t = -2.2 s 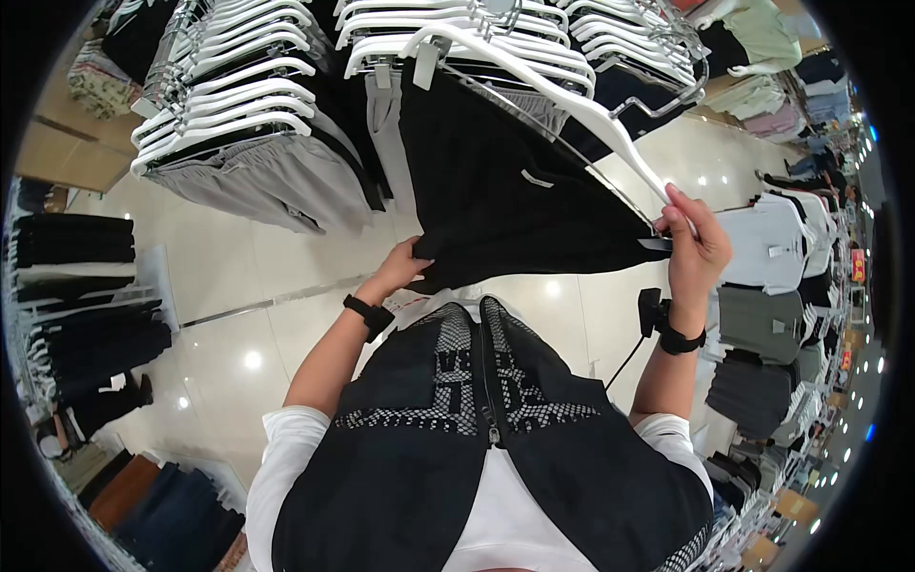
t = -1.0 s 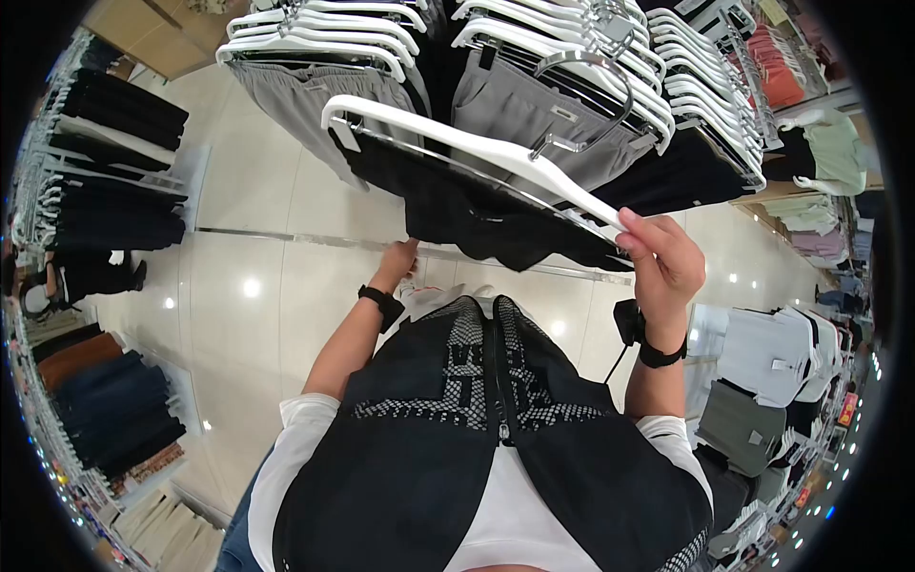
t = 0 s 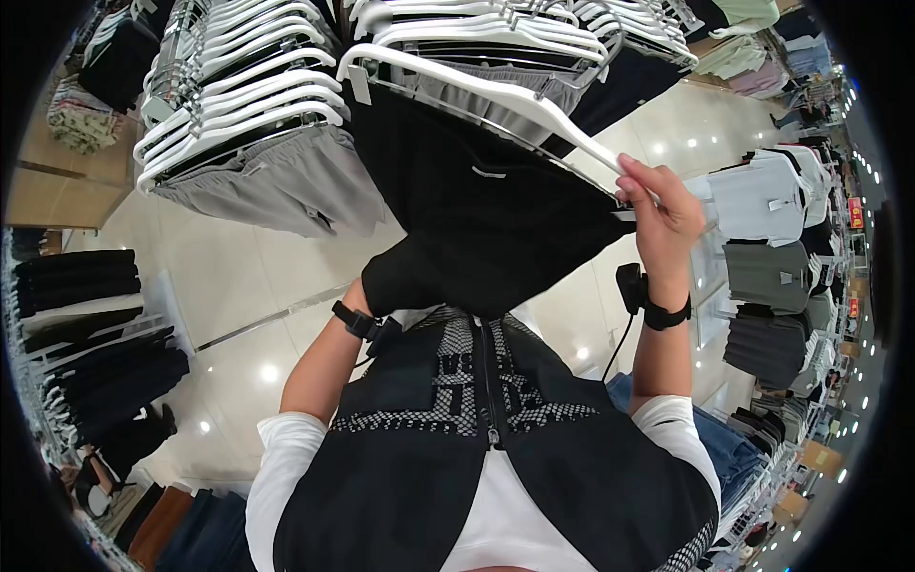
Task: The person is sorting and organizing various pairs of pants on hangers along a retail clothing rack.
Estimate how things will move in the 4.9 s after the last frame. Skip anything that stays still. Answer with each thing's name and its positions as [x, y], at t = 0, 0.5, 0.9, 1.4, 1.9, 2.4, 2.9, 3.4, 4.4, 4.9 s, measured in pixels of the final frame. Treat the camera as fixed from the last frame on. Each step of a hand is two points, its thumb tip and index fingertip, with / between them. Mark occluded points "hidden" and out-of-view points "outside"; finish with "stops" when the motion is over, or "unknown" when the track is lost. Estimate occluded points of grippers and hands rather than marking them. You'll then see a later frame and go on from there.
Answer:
black pants on white hanger: [479, 200] [509, 200] [519, 223] [510, 201] [497, 181] [422, 142] [412, 105] [291, 56] [242, 73] [247, 61]
bunch of gray and black pants on hangers: [265, 169] [265, 169] [265, 169] [265, 169] [265, 169] [240, 165] [234, 164] [228, 164] [219, 162] [221, 163]
left hand: [444, 276]/[452, 250] [449, 296]/[456, 271] [445, 283]/[472, 274] [455, 301]/[474, 297] [372, 271]/[378, 275] [332, 64]/[306, 38] [328, 97]/[306, 80] [307, 94]/[291, 73] [305, 121]/[276, 88] [300, 126]/[286, 76]
right hand: [620, 176]/[622, 155] [636, 164]/[638, 146] [629, 168]/[630, 154] [633, 160]/[635, 147] [604, 145]/[603, 128] [531, 125]/[528, 106] [477, 71]/[471, 53] [295, 28]/[290, 18] [271, 80]/[267, 66] [307, 109]/[332, 63]

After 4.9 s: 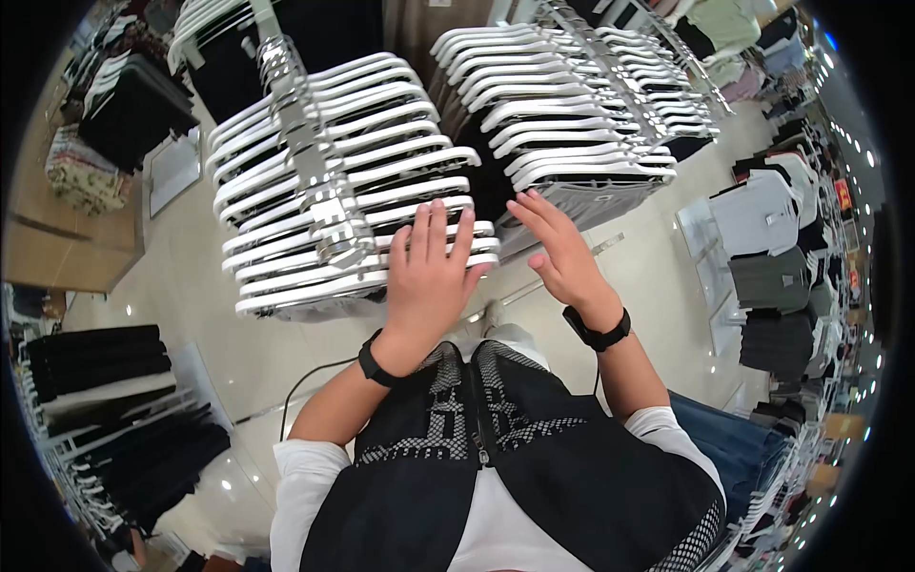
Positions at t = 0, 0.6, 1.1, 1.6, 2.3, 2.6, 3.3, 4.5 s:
bunch of gray and black pants on hangers: [350, 283] [370, 281] stops
left hand: [482, 265]/[468, 212] [591, 230]/[597, 194] [597, 191]/[598, 167] [572, 177]/[582, 138] [561, 175]/[575, 145] [569, 185]/[580, 150] [594, 185]/[597, 165] [589, 177]/[596, 152]
right hand: [519, 263]/[515, 204] [643, 245]/[643, 226] [680, 236]/[682, 212] [661, 162]/[664, 131] [666, 126]/[655, 101] [658, 126]/[641, 105] [673, 175]/[670, 147] [665, 157]/[662, 132]

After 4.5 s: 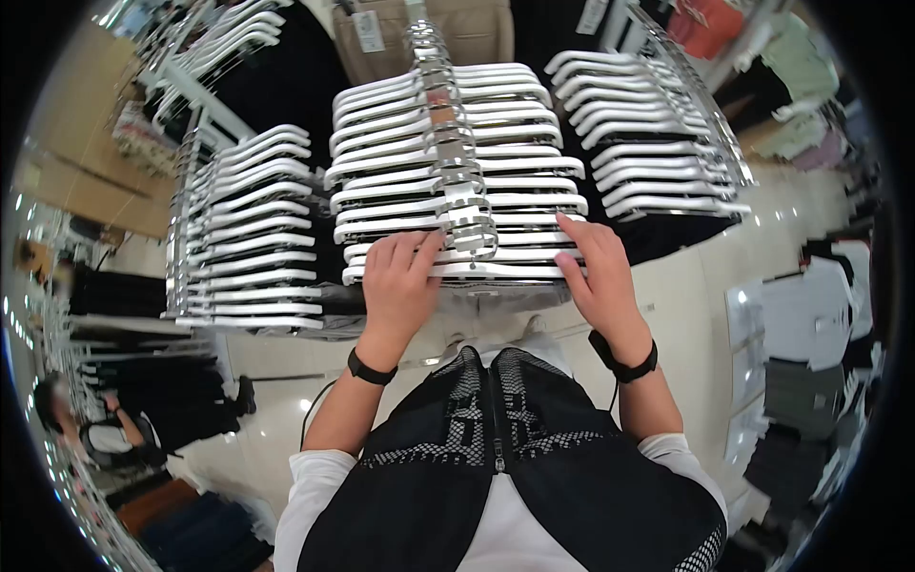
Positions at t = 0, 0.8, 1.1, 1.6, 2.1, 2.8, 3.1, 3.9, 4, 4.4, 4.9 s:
black pants on white hanger: [479, 236] [484, 227] [519, 235] [638, 259] [675, 290] [692, 356] [685, 340] [679, 316] [678, 313] [663, 320] [679, 314]
left hand: [430, 272]/[430, 245] [432, 272]/[440, 246] [429, 285]/[445, 258] [435, 276]/[441, 248] [446, 294]/[436, 271] [615, 341]/[608, 305] [595, 372]/[598, 352] [602, 379]/[598, 376] [619, 386]/[620, 383] [609, 398]/[610, 391] [602, 365]/[586, 349]
right hand: [563, 257]/[563, 218] [549, 239]/[545, 197] [579, 239]/[577, 197] [700, 253]/[707, 218] [752, 294]/[764, 273] [797, 390]/[822, 372] [788, 354]/[808, 338] [774, 297]/[786, 278] [771, 297]/[783, 278] [755, 296]/[766, 275] [749, 288]/[762, 269]

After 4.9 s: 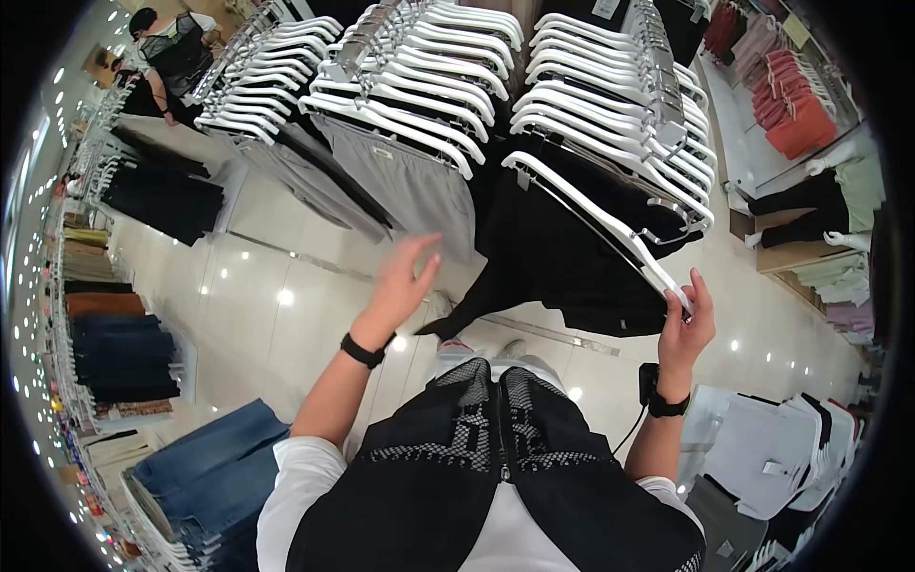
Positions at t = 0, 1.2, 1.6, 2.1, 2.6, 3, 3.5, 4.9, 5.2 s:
black pants on white hanger: [558, 265] [495, 197] [429, 124] [401, 108] [390, 104] [387, 103] [388, 104] hidden hidden
gray pants on white hangers: [400, 179] [374, 164] [376, 159] [366, 151] [360, 148] [361, 147] [370, 146] [388, 160] [388, 160]
left hand: [443, 262]/[437, 239] [430, 181]/[423, 143] [442, 168]/[433, 131] [444, 160]/[438, 126] [438, 153]/[432, 130] [438, 160]/[434, 131] [438, 159]/[441, 129] [593, 271]/[603, 250] [617, 237]/[613, 211]
right hand: [668, 290]/[692, 270] [566, 206]/[578, 175] [473, 117]/[476, 85] [448, 100]/[449, 74] [432, 110]/[430, 90] [442, 120]/[444, 86] [474, 146]/[489, 113] [680, 333]/[688, 322] [705, 306]/[732, 283]

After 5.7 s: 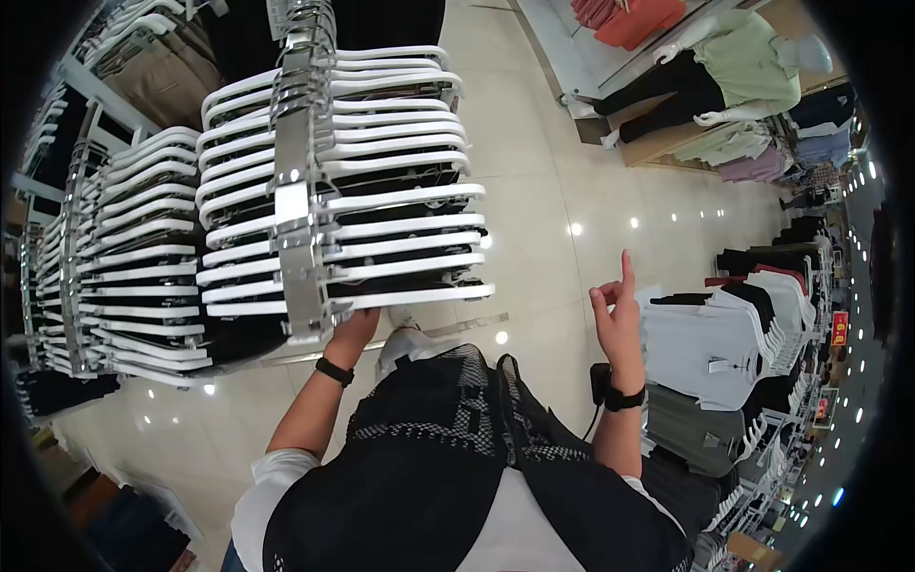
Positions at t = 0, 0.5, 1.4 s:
left hand: [378, 297]/[375, 277] [376, 295]/[366, 287] [416, 343]/[418, 320]
right hand: [593, 293]/[628, 251] [537, 202]/[556, 154] [487, 171]/[453, 165]

